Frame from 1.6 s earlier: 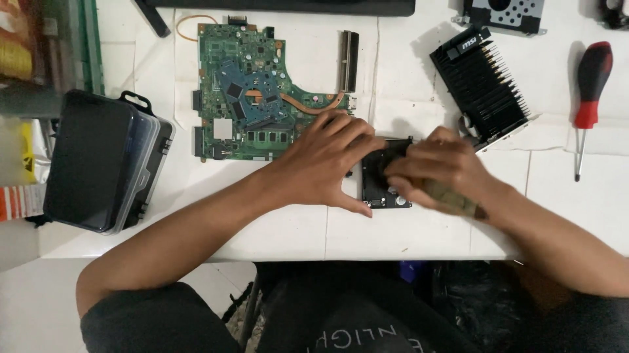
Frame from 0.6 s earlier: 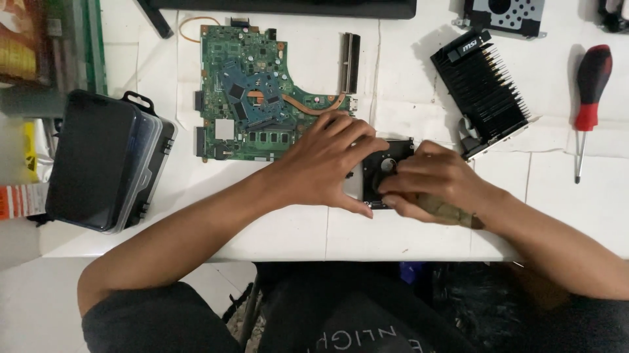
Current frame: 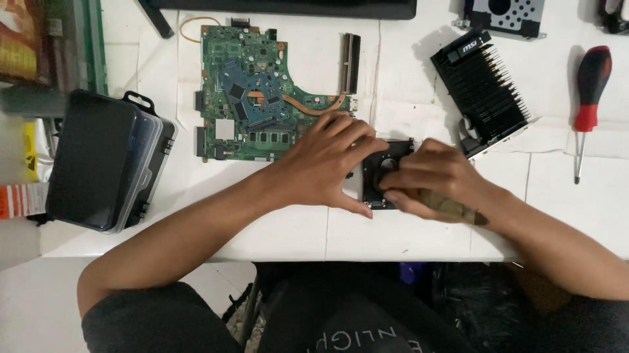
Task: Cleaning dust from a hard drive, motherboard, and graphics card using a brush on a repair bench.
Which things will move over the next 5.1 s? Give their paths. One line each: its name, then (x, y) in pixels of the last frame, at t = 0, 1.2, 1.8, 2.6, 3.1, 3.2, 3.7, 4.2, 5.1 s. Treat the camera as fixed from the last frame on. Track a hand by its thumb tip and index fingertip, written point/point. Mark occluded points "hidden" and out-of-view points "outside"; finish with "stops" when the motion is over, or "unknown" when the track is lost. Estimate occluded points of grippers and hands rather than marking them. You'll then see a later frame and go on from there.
wooden-handled cleaning brush: (435, 201) (438, 191) (432, 196) (432, 189) (427, 201) (431, 195) (427, 196) (428, 200) (426, 210)
right hand: (382, 195)/(383, 189) (387, 185)/(384, 176) (380, 193)/(377, 179) (381, 194)/(377, 178) (376, 201)/(371, 184) (380, 199)/(376, 185) (378, 190)/(374, 178) (376, 201)/(371, 186) (378, 202)/(376, 189)

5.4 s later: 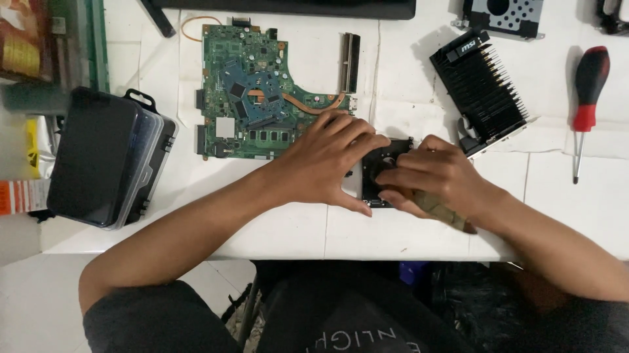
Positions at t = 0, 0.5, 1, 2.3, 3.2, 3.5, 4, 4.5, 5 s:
wooden-handled cleaning brush: (427, 201) (430, 201) (428, 204) (429, 204) (435, 191) (439, 184) (425, 207) (436, 191) (432, 197)
right hand: (378, 191)/(379, 180) (379, 190)/(380, 180) (379, 192)/(381, 181) (378, 194)/(382, 182) (385, 180)/(389, 167) (390, 174)/(390, 164) (378, 199)/(379, 184) (387, 179)/(388, 169) (382, 186)/(385, 174)

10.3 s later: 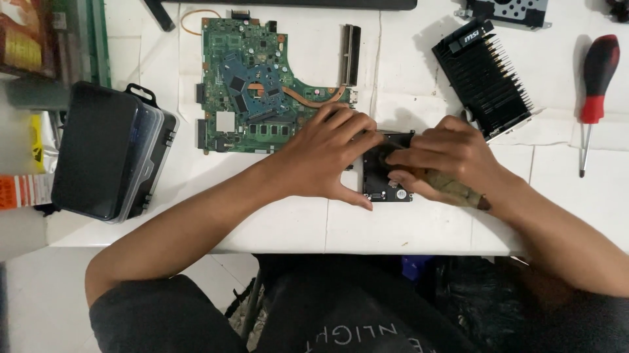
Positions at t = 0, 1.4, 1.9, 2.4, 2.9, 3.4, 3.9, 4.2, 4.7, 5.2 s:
wooden-handled cleaning brush: (437, 180) (435, 181) (420, 209) (434, 187) (422, 201) (434, 185) (424, 201) (426, 195) (428, 195) (432, 190)
right hand: (388, 172)/(391, 162) (386, 175)/(387, 164) (375, 203)/(374, 188) (382, 181)/(384, 170) (377, 192)/(377, 177) (384, 176)/(385, 166) (377, 192)/(379, 178) (378, 187)/(381, 174) (379, 186)/(382, 174) (381, 181)/(383, 170)

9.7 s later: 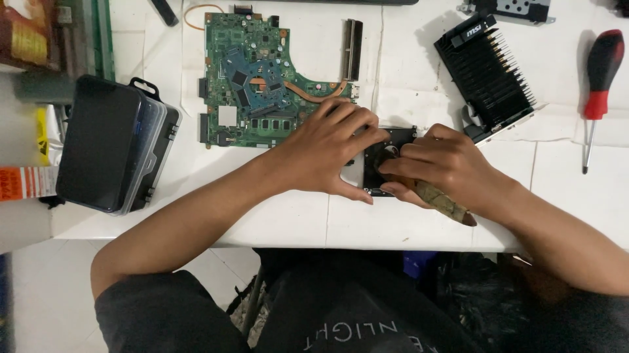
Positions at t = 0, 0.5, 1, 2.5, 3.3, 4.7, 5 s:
right hand: (380, 183)/(384, 169) (379, 185)/(383, 169) (379, 184)/(384, 169) (379, 184)/(384, 170) (377, 187)/(378, 161) (378, 190)/(374, 181) (374, 196)/(371, 183)

